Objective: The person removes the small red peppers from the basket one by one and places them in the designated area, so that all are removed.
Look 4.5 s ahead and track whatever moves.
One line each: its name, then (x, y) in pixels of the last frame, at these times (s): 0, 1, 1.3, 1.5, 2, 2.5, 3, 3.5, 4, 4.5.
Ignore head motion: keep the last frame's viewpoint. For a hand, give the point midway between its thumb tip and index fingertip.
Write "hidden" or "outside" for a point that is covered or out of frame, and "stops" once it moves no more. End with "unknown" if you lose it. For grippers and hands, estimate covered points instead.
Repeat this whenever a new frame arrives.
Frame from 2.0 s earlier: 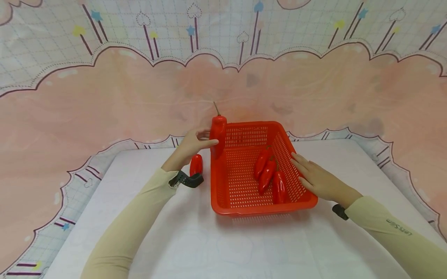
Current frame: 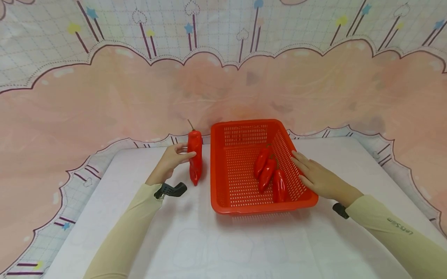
small red pepper: (195, 150) (191, 158) (189, 160) (188, 161) (184, 164) (182, 169) stops
left hand: (188, 148) (184, 154) (183, 156) (181, 157) (177, 161) (175, 166) (175, 167) (175, 167) (173, 167) (166, 165)

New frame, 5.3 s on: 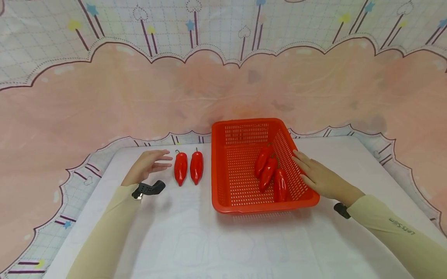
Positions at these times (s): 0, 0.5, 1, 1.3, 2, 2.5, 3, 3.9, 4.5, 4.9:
left hand: (164, 151) (175, 144) (184, 144) (188, 145) (194, 146) (203, 144) (207, 140) (225, 133) (243, 135) (249, 139)

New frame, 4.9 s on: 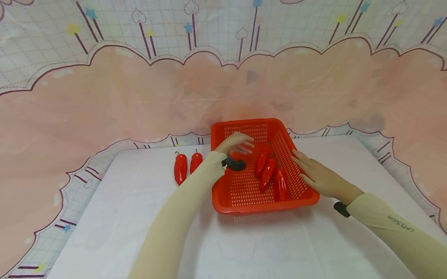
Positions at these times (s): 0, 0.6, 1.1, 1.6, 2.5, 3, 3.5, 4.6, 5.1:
left hand: (248, 139) (252, 144) (256, 150) (256, 152) (258, 153) (258, 159) (258, 161) (258, 161) (258, 152)

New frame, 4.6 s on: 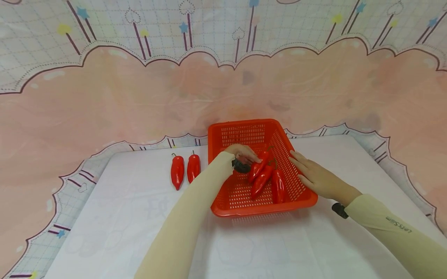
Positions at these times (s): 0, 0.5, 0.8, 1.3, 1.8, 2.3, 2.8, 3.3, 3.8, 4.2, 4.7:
small red pepper: (258, 166) (258, 159) (259, 154) (260, 141) (260, 132) (254, 128) (244, 130) (230, 135) (219, 140) (211, 144) (202, 154)
left hand: (256, 162) (255, 153) (253, 145) (253, 135) (252, 127) (247, 123) (236, 125) (222, 129) (212, 134) (205, 138) (195, 147)

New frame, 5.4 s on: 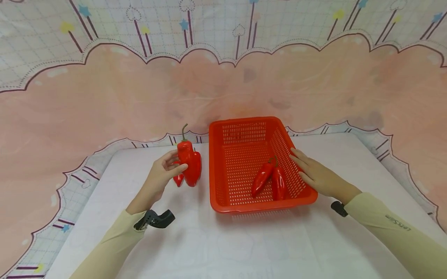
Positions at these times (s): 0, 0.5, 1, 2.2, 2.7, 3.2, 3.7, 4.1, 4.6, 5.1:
small red pepper: (186, 162) (176, 164) (165, 163) (159, 169) stops
left hand: (179, 156) (169, 157) (157, 157) (152, 162) (153, 163) (157, 166) (159, 166) (159, 166) (158, 165) (156, 165)

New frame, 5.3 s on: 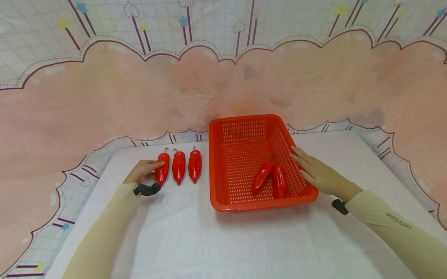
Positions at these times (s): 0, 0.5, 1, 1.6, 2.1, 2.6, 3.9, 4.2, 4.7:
left hand: (155, 164) (153, 160) (149, 157) (150, 155) (147, 153) (147, 150) (180, 136) (193, 134) (214, 133)

